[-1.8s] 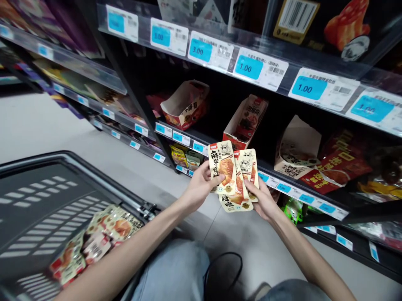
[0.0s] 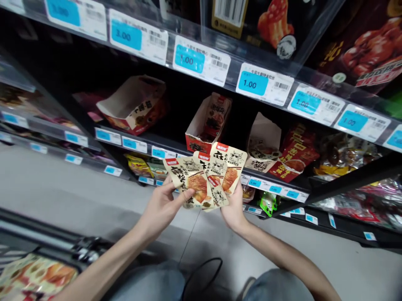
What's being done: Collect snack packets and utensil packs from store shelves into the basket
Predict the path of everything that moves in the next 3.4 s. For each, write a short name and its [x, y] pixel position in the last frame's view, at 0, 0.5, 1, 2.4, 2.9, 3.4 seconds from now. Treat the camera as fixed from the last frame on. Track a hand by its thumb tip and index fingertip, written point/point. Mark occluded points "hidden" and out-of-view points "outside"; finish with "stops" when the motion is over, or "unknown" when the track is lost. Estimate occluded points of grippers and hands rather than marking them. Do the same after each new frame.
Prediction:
bunch of cream snack packets: [205, 176] [170, 162] [197, 177] [167, 189] [166, 184] [239, 125]
left hand: [200, 191]/[197, 182] [164, 169]/[169, 166] [200, 190]/[184, 175] unknown
right hand: [214, 182]/[224, 167] [246, 165]/[245, 157] [211, 187]/[208, 178] [180, 221]/[190, 196] [193, 202]/[209, 194] [199, 286]/[192, 263]

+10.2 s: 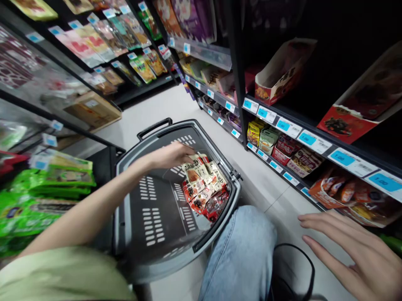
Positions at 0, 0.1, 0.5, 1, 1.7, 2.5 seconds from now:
bunch of cream snack packets: [197, 170] [192, 142] [340, 153] [323, 142] [385, 150] [335, 156]
left hand: [186, 146]/[183, 145] [183, 131]/[179, 124] [348, 144]/[332, 135] [333, 153]/[310, 131] [323, 143]/[316, 143] [335, 144]/[313, 146]

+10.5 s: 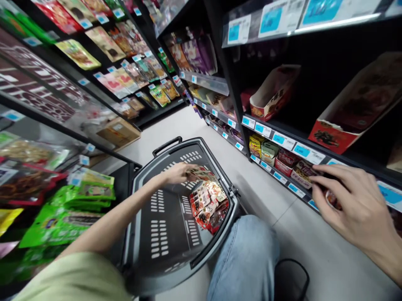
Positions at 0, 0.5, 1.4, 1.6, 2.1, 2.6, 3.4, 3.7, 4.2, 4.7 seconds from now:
bunch of cream snack packets: [199, 174] [304, 157] [346, 236] [335, 232] [324, 215] [325, 177] [335, 166] [336, 168] [335, 167] [333, 173]
left hand: [194, 179]/[200, 173] [320, 187]/[317, 165] [381, 225]/[360, 208] [372, 209]/[351, 200] [355, 190]/[337, 181] [313, 154]/[313, 155] [323, 162]/[308, 151] [336, 175]/[321, 158] [330, 165]/[316, 151] [335, 187]/[315, 153]
right hand: [314, 188]/[307, 180] [393, 180]/[382, 143] outside/[358, 163] [385, 175]/[344, 168] [340, 187]/[328, 163] [326, 183]/[329, 169] [369, 172]/[370, 170] [370, 174]/[369, 171] [365, 173]/[361, 168] [360, 174]/[358, 167]

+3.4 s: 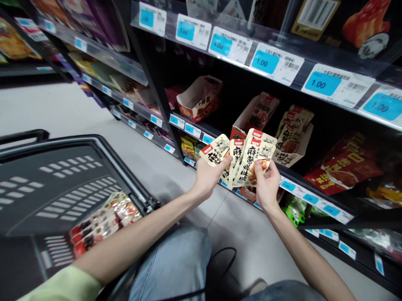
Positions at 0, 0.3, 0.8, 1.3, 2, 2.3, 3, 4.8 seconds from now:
bunch of cream snack packets: [242, 158] [243, 159] [242, 159] [242, 163] [224, 161] [256, 139] [292, 138] hidden
left hand: [234, 155]/[226, 148] [241, 164]/[235, 153] [237, 157]/[232, 148] [241, 172]/[231, 150] [237, 163]/[227, 152] [268, 140]/[258, 132] [298, 142]/[291, 122] unknown
right hand: [256, 160]/[258, 159] [257, 161]/[258, 159] [255, 161]/[255, 158] [254, 161]/[254, 158] [256, 168]/[248, 166] [265, 170]/[260, 165] [255, 172]/[249, 172] [236, 179]/[239, 171]

